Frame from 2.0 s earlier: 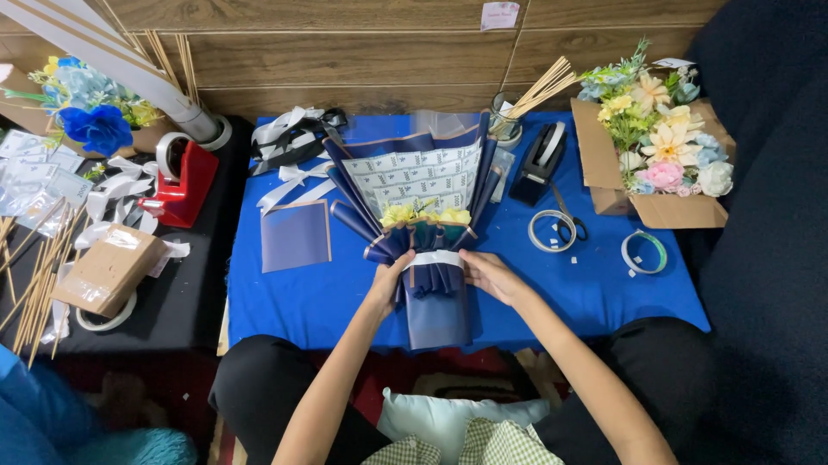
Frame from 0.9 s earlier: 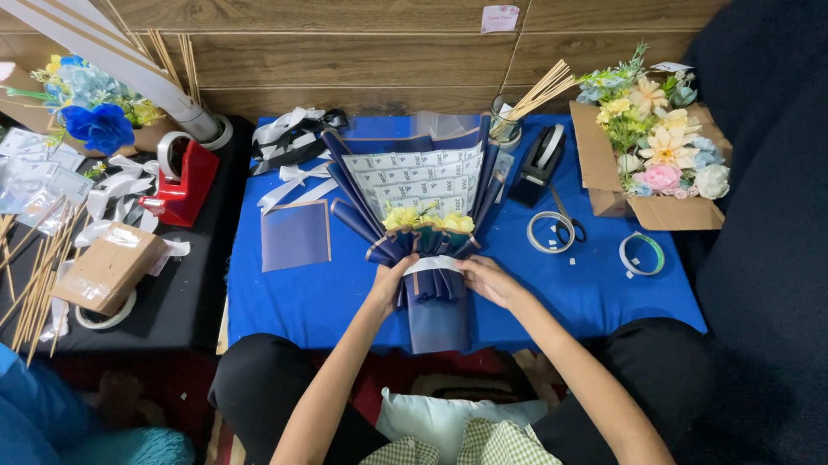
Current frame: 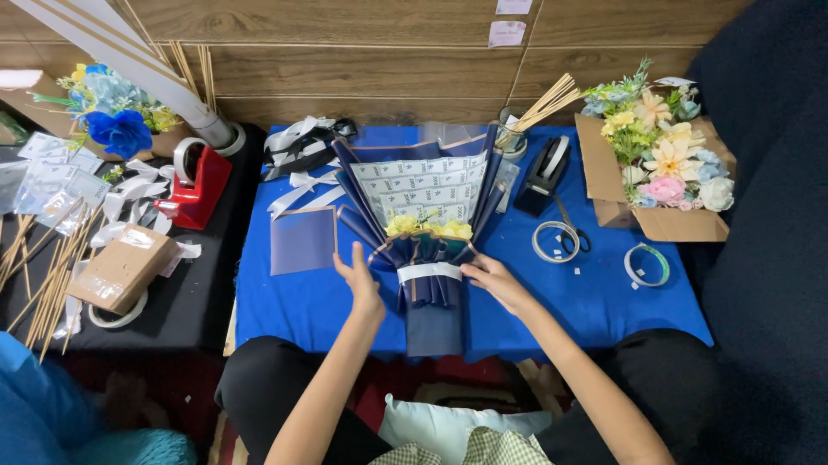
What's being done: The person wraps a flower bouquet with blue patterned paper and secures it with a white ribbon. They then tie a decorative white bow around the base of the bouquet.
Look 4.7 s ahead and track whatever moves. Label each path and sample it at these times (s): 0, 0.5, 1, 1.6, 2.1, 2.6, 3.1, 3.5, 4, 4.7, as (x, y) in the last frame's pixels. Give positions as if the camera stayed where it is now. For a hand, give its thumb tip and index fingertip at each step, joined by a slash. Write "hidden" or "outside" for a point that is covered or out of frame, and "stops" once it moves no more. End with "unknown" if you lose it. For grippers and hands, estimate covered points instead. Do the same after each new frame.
left hand: (356, 238)/(334, 256) (408, 278)/(371, 269) (409, 270)/(375, 260) (323, 228)/(293, 235) (299, 231)/(280, 234) (291, 236)/(271, 240) (276, 242)/(265, 237) (282, 236)/(272, 232) (281, 231)/(275, 224) (255, 252)/(258, 246)
right hand: (454, 264)/(463, 253) (448, 270)/(458, 248) (446, 259)/(457, 244) (536, 233)/(533, 234) outside/(559, 445) (661, 437)/(616, 406) (701, 211)/(687, 217) (653, 241)/(644, 253) (638, 268)/(615, 276) (591, 240)/(580, 239)

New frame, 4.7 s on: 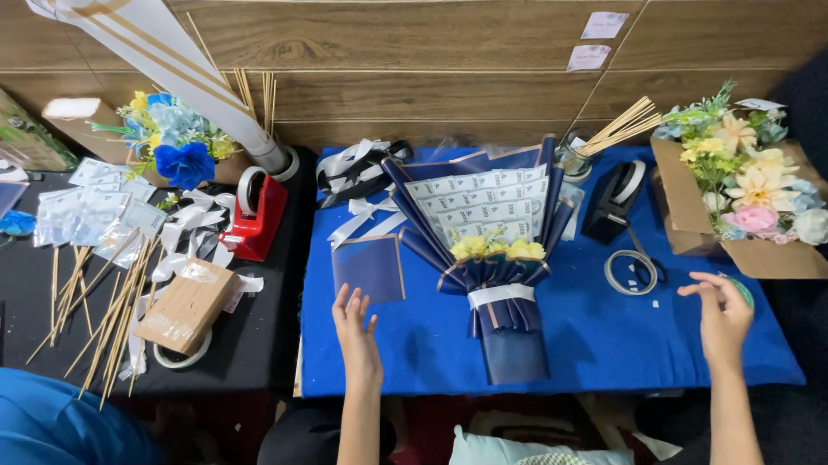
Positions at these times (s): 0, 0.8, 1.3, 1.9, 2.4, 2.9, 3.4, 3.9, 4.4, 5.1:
left hand: (355, 296)/(346, 285) (340, 320)/(335, 307) (361, 281)/(356, 267) (362, 273)/(359, 259) (362, 273)/(359, 259) (365, 272)/(363, 258) (373, 273)/(369, 260) (389, 277)/(384, 263) stops
right hand: (705, 280)/(690, 278) (681, 293)/(667, 294) (610, 229)/(605, 227) (541, 166)/(572, 152) (549, 168)/(561, 159) (553, 159)/(570, 158) (630, 280)/(636, 270) (582, 314)/(577, 298) (561, 326)/(552, 307) (519, 328)/(514, 299)

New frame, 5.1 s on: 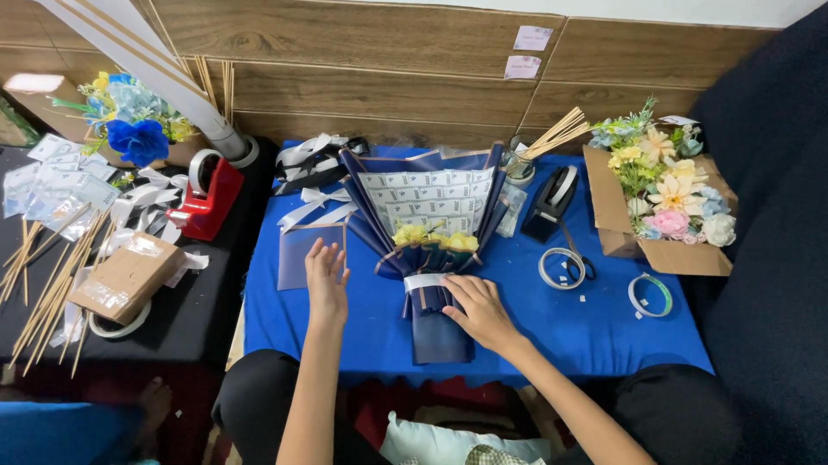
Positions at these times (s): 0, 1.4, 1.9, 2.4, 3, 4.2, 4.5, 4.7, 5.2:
white ribbon bow: (318, 200) (318, 200) (318, 200) (318, 200) (315, 200) (314, 183) (428, 250) (446, 279) (445, 287)
left hand: (323, 248)/(322, 240) (326, 248)/(326, 240) (327, 249)/(327, 241) (332, 251)/(332, 245) (317, 212)/(321, 205) (309, 194)/(302, 185) (424, 261)/(420, 247) (448, 287)/(450, 275) (450, 293)/(452, 288)
right hand: (443, 307)/(442, 282) (438, 303)/(437, 281) (435, 306)/(436, 282) (456, 292)/(449, 275) (474, 288)/(472, 278) (486, 280)/(480, 270) (509, 266)/(503, 251) (485, 284)/(478, 267) (474, 290)/(476, 291)

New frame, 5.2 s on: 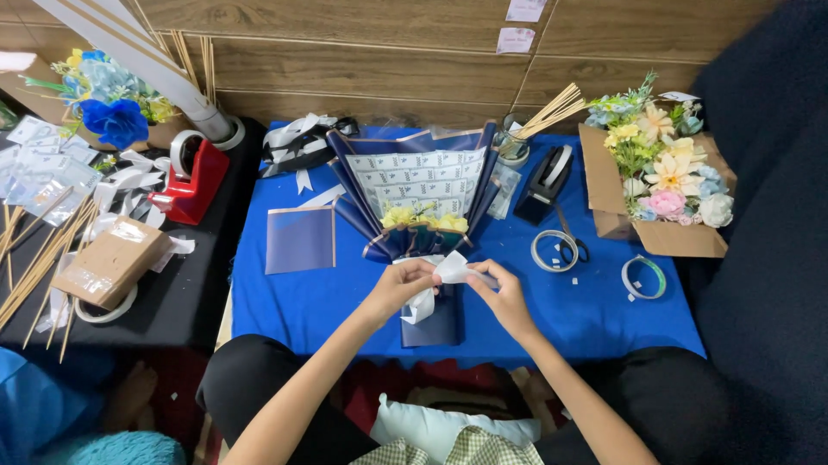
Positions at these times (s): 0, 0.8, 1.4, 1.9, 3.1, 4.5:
left hand: (440, 279)/(442, 275) (426, 258)/(425, 259) (424, 262)/(425, 262) (431, 262)/(433, 262) (443, 275)/(441, 274) (445, 274)/(453, 266)
right hand: (465, 277)/(467, 278) (438, 298)/(449, 304) (432, 307)/(441, 308) (445, 293)/(448, 287) (443, 288)/(449, 281) (457, 276)/(460, 270)

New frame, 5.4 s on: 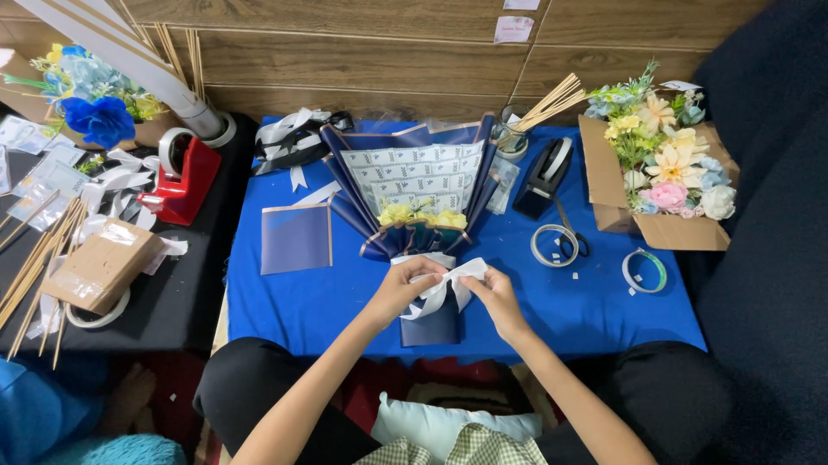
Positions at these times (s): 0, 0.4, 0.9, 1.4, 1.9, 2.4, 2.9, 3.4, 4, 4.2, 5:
white ribbon bow: (448, 276) (448, 277) (449, 277) (449, 275) (447, 283) (446, 280) (457, 273) (472, 261) stops
left hand: (440, 274)/(447, 269) (439, 274)/(444, 270) (440, 279)/(444, 273) (437, 267)/(446, 268) (439, 281)/(445, 281) (436, 276)/(439, 278) (422, 257)/(430, 263) (395, 252)/(389, 256) (349, 288)/(348, 290) (348, 288)/(351, 274) (343, 294)/(362, 258)
right hand: (454, 274)/(457, 273) (453, 274)/(456, 272) (458, 278)/(458, 272) (455, 275)/(457, 272) (450, 283)/(453, 280) (454, 281)/(453, 277) (464, 273)/(464, 267) (478, 257)/(483, 256) stops

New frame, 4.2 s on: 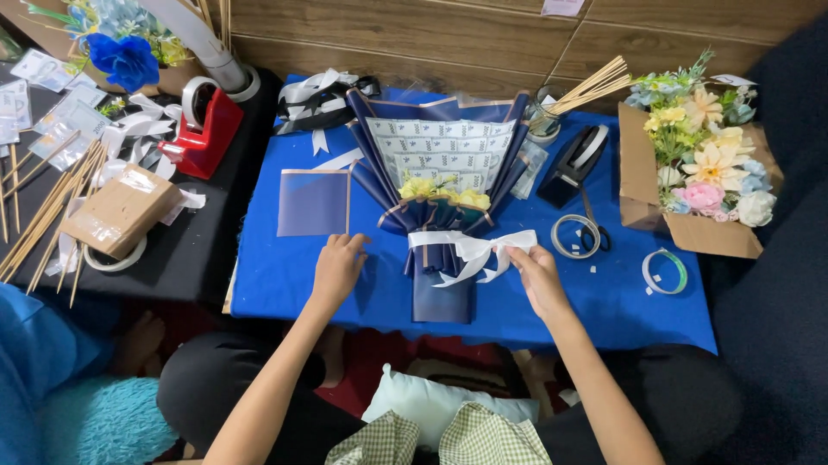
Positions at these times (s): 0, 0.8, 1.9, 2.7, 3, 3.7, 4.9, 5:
white ribbon bow: (493, 245) (493, 245) (479, 254) (476, 256) (470, 250) (469, 239) stops
left hand: (362, 257)/(367, 244) (356, 263)/(379, 229) (427, 249)/(424, 234) (464, 262)/(462, 235) (451, 252)/(441, 223) (436, 243)/(441, 216) (433, 240)/(449, 217) (432, 240)/(447, 216)
right hand: (500, 243)/(504, 241) (502, 244)/(502, 238) (490, 254)/(491, 246) (484, 252)/(483, 249) (487, 247)/(483, 247) (482, 236)/(481, 234) (492, 234)/(487, 240) (492, 234)/(487, 241)

